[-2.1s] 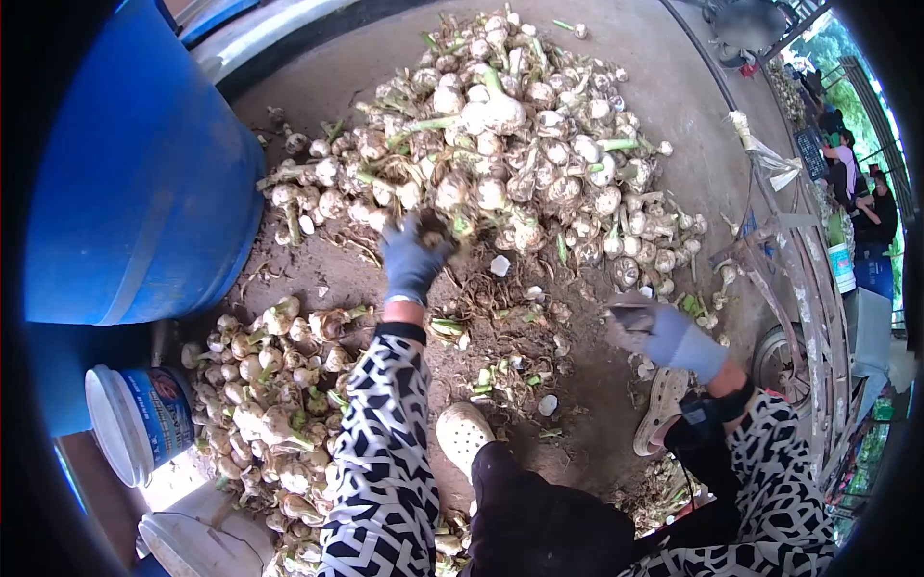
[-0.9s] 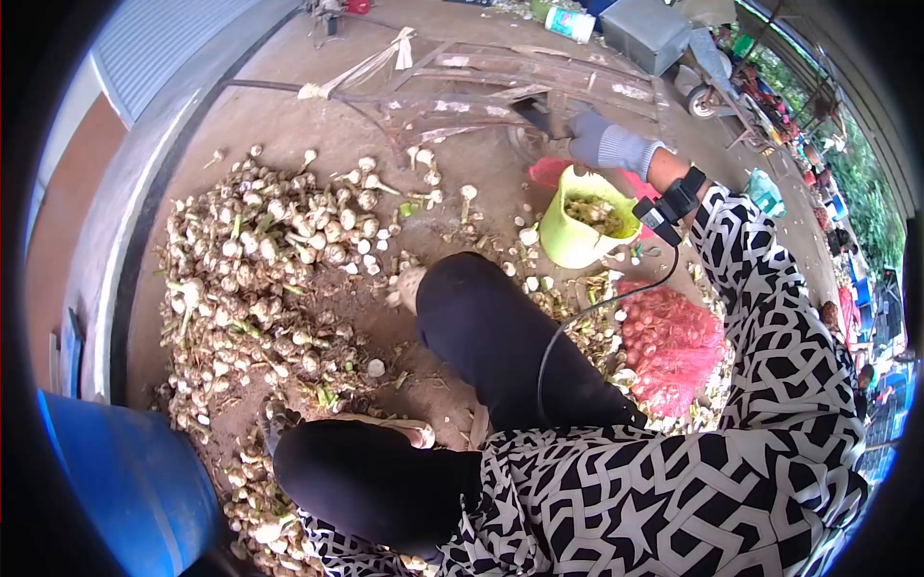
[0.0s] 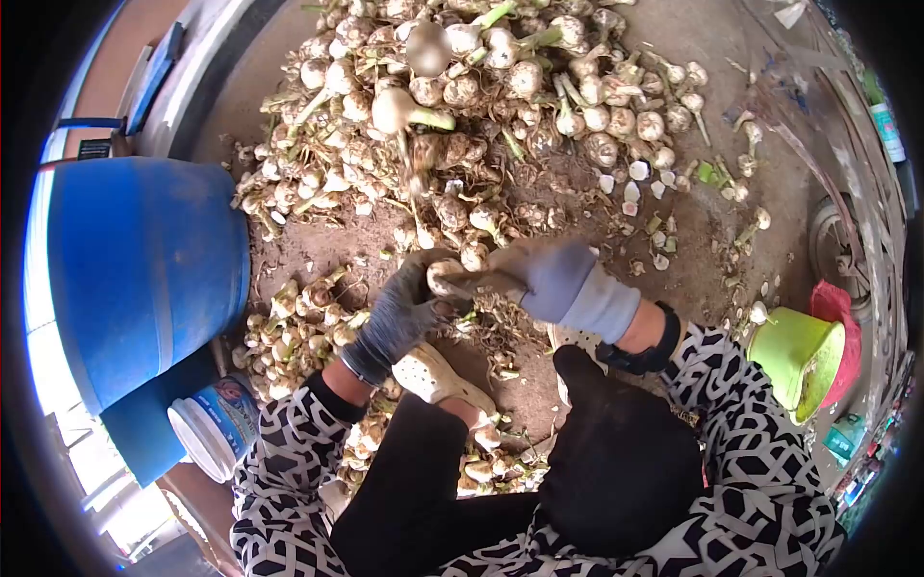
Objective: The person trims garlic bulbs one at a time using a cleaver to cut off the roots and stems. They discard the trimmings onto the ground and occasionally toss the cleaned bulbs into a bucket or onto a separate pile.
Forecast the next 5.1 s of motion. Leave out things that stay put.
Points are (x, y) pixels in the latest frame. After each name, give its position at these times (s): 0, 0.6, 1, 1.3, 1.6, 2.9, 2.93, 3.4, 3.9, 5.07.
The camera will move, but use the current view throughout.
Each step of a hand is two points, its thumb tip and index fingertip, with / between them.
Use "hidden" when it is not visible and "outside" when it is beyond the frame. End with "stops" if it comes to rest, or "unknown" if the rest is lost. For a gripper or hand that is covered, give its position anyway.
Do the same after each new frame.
cleaver with wooden handle: (484, 280) (470, 280) (509, 205) (523, 280) (552, 293) (596, 252) (592, 250) (548, 257) (570, 247) (571, 252)
garlic bulb: (448, 277) (455, 254) (118, 216) (483, 253) (533, 273) hidden hidden hidden hidden hidden
garlic bulb: hidden hidden hidden hidden (481, 245) (481, 245) (481, 245) (478, 294) (528, 287) (352, 359)
left hand: (459, 305)/(454, 257) (482, 289)/(461, 238) (139, 239)/(156, 212) (510, 272)/(480, 227) (564, 298)/(533, 258) (351, 351)/(324, 346) (363, 341)/(335, 337) (483, 305)/(464, 280) (543, 308)/(510, 271) (361, 368)/(324, 359)
right hand: (504, 284)/(501, 268) (499, 276)/(492, 253) (519, 227)/(531, 222) (561, 274)/(552, 252) (572, 289)/(571, 264) (596, 276)/(607, 273) (594, 274)/(606, 271) (554, 271)/(550, 260) (567, 277)/(556, 250) (577, 262)/(577, 253)

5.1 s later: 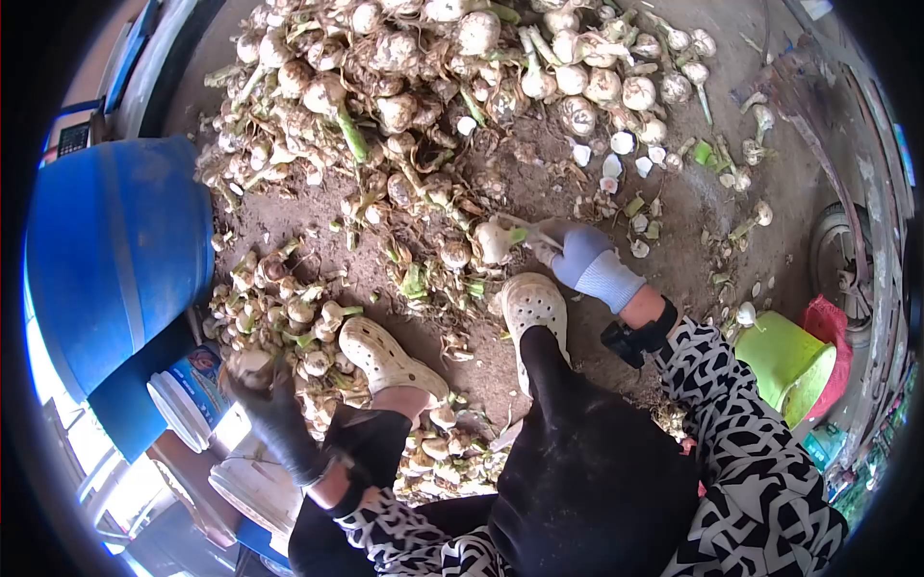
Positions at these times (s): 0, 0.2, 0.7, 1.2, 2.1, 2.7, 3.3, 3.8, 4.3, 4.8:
cleaver with wooden handle: (528, 234) (503, 204) (528, 183) (470, 298) (543, 223) (686, 122) (634, 120) (496, 272) (577, 235) (574, 224)
large garlic bulb with green stem: (491, 242) (491, 242) (469, 252) (448, 270) (487, 300) hidden hidden hidden hidden hidden
garlic bulb: (455, 254) (455, 254) (455, 254) (455, 254) (455, 254) (455, 254) (460, 250) (482, 249) (536, 304) (486, 280)
left hand: (284, 362)/(252, 351) (395, 334)/(385, 313) (504, 274)/(446, 228) (487, 312)/(430, 254) (495, 300)/(480, 270) (329, 305)/(310, 295) (474, 258)/(444, 237) (494, 277)/(465, 231) (522, 329)/(518, 265) (520, 300)/(497, 265)
right hand: (534, 246)/(537, 235) (499, 225)/(509, 224) (499, 227)/(491, 232) (508, 283)/(496, 256) (534, 267)/(525, 261) (661, 115)/(626, 109) (589, 150)/(568, 160) (543, 263)/(538, 249) (575, 249)/(579, 237) (553, 258)/(543, 252)

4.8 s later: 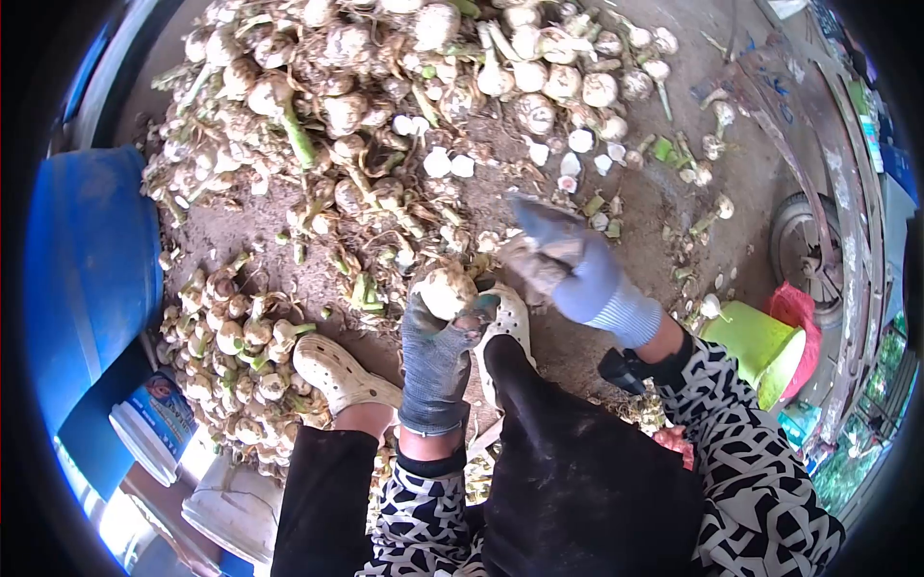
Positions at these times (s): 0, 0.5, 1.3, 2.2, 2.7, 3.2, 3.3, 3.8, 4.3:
cleaver with wooden handle: (540, 225) (467, 250) (439, 301) (489, 236) (384, 214) (432, 300) (448, 294) (483, 228) (483, 245)
garlic bulb: (446, 291) (229, 373) hidden hidden hidden hidden hidden hidden hidden
garlic bulb: hidden hidden (413, 281) (449, 313) (176, 365) hidden hidden hidden hidden
garlic bulb: (349, 192) (349, 192) (349, 192) (349, 192) (349, 192) (363, 264) (387, 272) (468, 335) (428, 309)
left hand: (486, 311)/(457, 274) (251, 369)/(213, 350) (415, 329)/(401, 256) (477, 339)/(446, 287) (210, 377)/(164, 379) (356, 286)/(370, 246) (395, 302)/(376, 255) (492, 353)/(457, 288) (435, 309)/(421, 277)
right hand: (519, 263)/(507, 257) (461, 264)/(464, 257) (473, 288)/(463, 269) (489, 278)/(480, 280) (395, 234)/(407, 232) (457, 306)/(449, 299) (465, 286)/(460, 273) (496, 246)/(494, 234) (478, 277)/(459, 257)

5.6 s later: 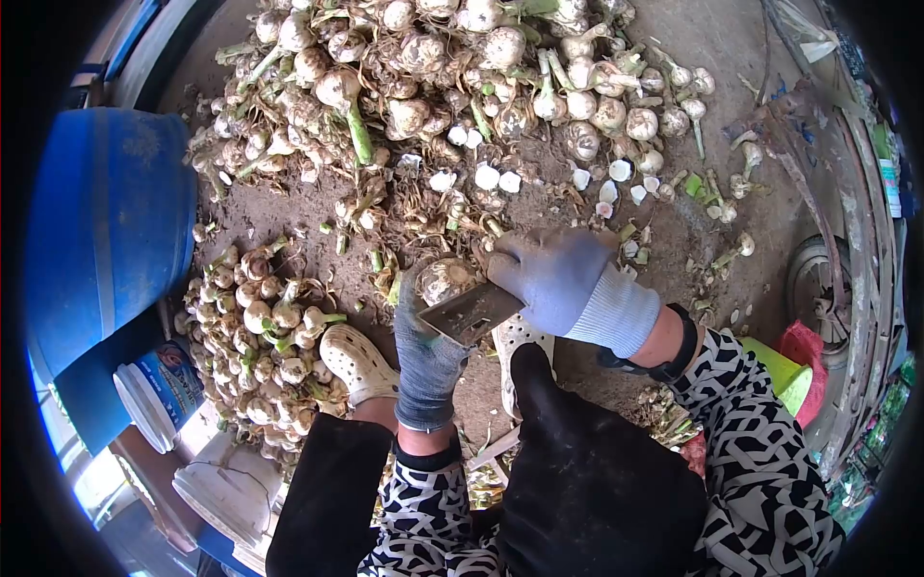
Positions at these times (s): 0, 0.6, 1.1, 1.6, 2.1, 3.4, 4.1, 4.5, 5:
cleaver with wooden handle: (471, 313) (516, 239) (421, 249) (436, 367) (448, 305) (532, 233) (422, 264) (468, 229) (487, 239)
garlic bulb: (443, 281) (472, 290) hidden hidden hidden hidden hidden hidden hidden
garlic bulb: hidden hidden hidden (392, 261) (425, 274) hidden hidden hidden hidden
garlic bulb: hidden hidden hidden (345, 210) (345, 210) (345, 210) (388, 241) (448, 284) (442, 287)
left hand: (477, 319)/(432, 263) (495, 313)/(470, 265) (213, 357)/(187, 351) (382, 275)/(405, 259) (437, 329)/(413, 266) (235, 331)/(201, 328) (390, 263)/(370, 224) (451, 309)/(436, 261) (454, 309)/(433, 262)
right hand: (511, 287)/(499, 264) (509, 281)/(504, 270) (445, 256)/(449, 253) (430, 340)/(406, 325) (473, 288)/(467, 259) (527, 259)/(546, 268) (450, 258)/(459, 246) (490, 245)/(494, 233) (483, 265)/(486, 266)

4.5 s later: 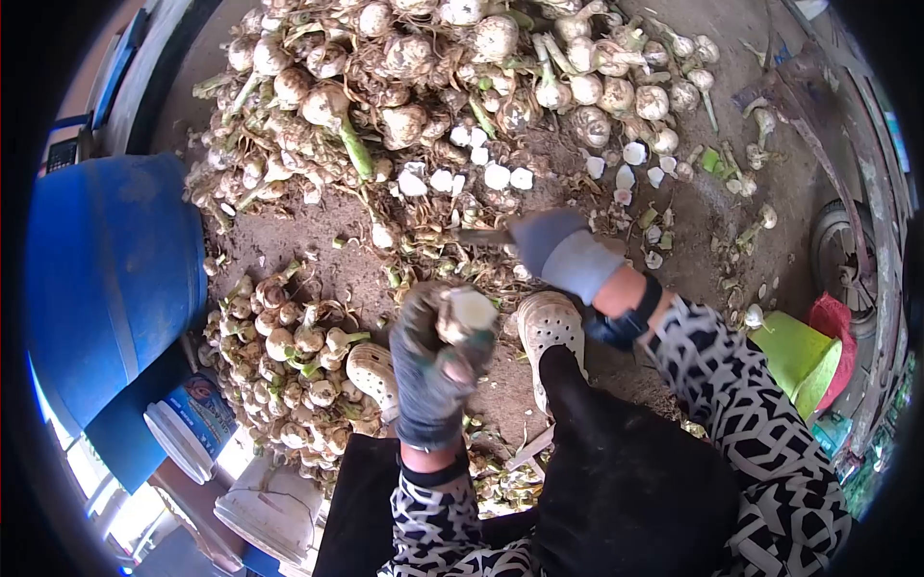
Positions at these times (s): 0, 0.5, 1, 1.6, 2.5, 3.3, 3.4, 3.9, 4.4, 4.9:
cleaver with wooden handle: (482, 237) (503, 252) (524, 235) (483, 293) (541, 238) (583, 174) (571, 141) (570, 185) (533, 325) (543, 337)
garlic bulb: (383, 235) (383, 235) (383, 235) (424, 285) (516, 312) hidden hidden hidden hidden hidden
large garlic bulb: (591, 127) (591, 127) (591, 127) (591, 127) (591, 127) (591, 127) (591, 127) (489, 233) (488, 280) (505, 309)
left hand: (473, 344)/(452, 283) (476, 333)/(449, 284) (324, 300)/(306, 259) (459, 305)/(417, 263) (543, 341)/(510, 277) (262, 392)/(222, 378) (296, 369)/(243, 351) (526, 255)/(484, 208) (538, 316)/(471, 250) (565, 342)/(497, 279)
right hand: (508, 251)/(510, 237) (502, 281)/(506, 280) (535, 261)/(534, 242) (506, 291)/(501, 278) (541, 284)/(534, 283) (600, 191)/(602, 183) (590, 161)/(592, 153) (541, 240)/(549, 253) (571, 293)/(558, 259) (568, 309)/(557, 276)

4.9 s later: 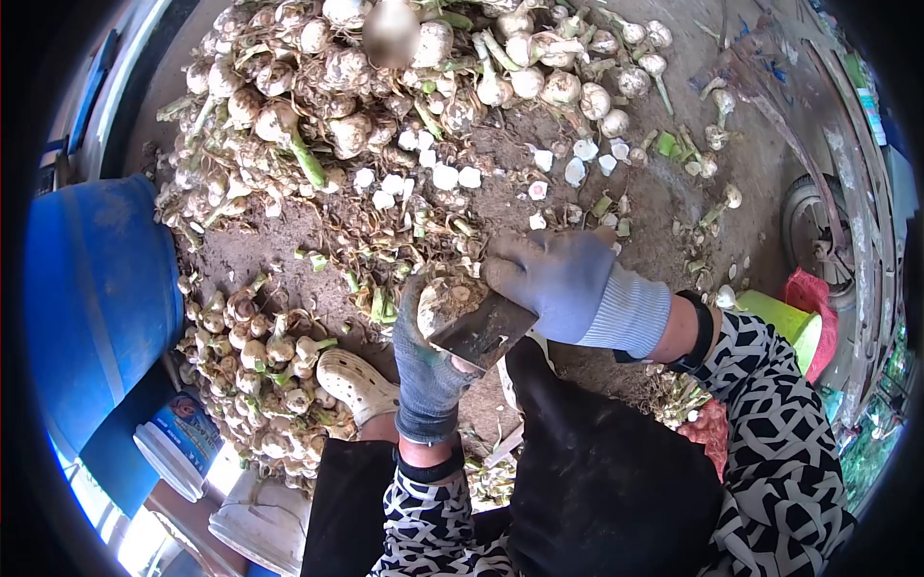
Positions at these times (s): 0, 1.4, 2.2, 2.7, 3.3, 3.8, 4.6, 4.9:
cleaver with wooden handle: (484, 330) (579, 88) (508, 281) (534, 215) (536, 260) (514, 259) (494, 333) (543, 244)
garlic bulb: (562, 87) (560, 91) (482, 250) (550, 344) (444, 365) hidden hidden hidden
garlic bulb: (593, 101) (593, 101) (593, 101) (593, 101) (593, 101) (493, 289) (472, 301) (503, 338)
left hand: (501, 334)/(436, 277) (316, 318)/(294, 299) (512, 303)/(472, 227) (575, 373)/(540, 294) (439, 364)/(429, 335) (485, 333)/(455, 270) (518, 332)/(462, 275) (550, 370)/(504, 302)
right hand: (508, 301)/(493, 269) (593, 110)/(597, 106) (533, 276)/(530, 245) (548, 244)/(552, 246) (545, 274)/(538, 258) (516, 290)/(504, 281) (516, 322)/(515, 286) (544, 267)/(545, 258)

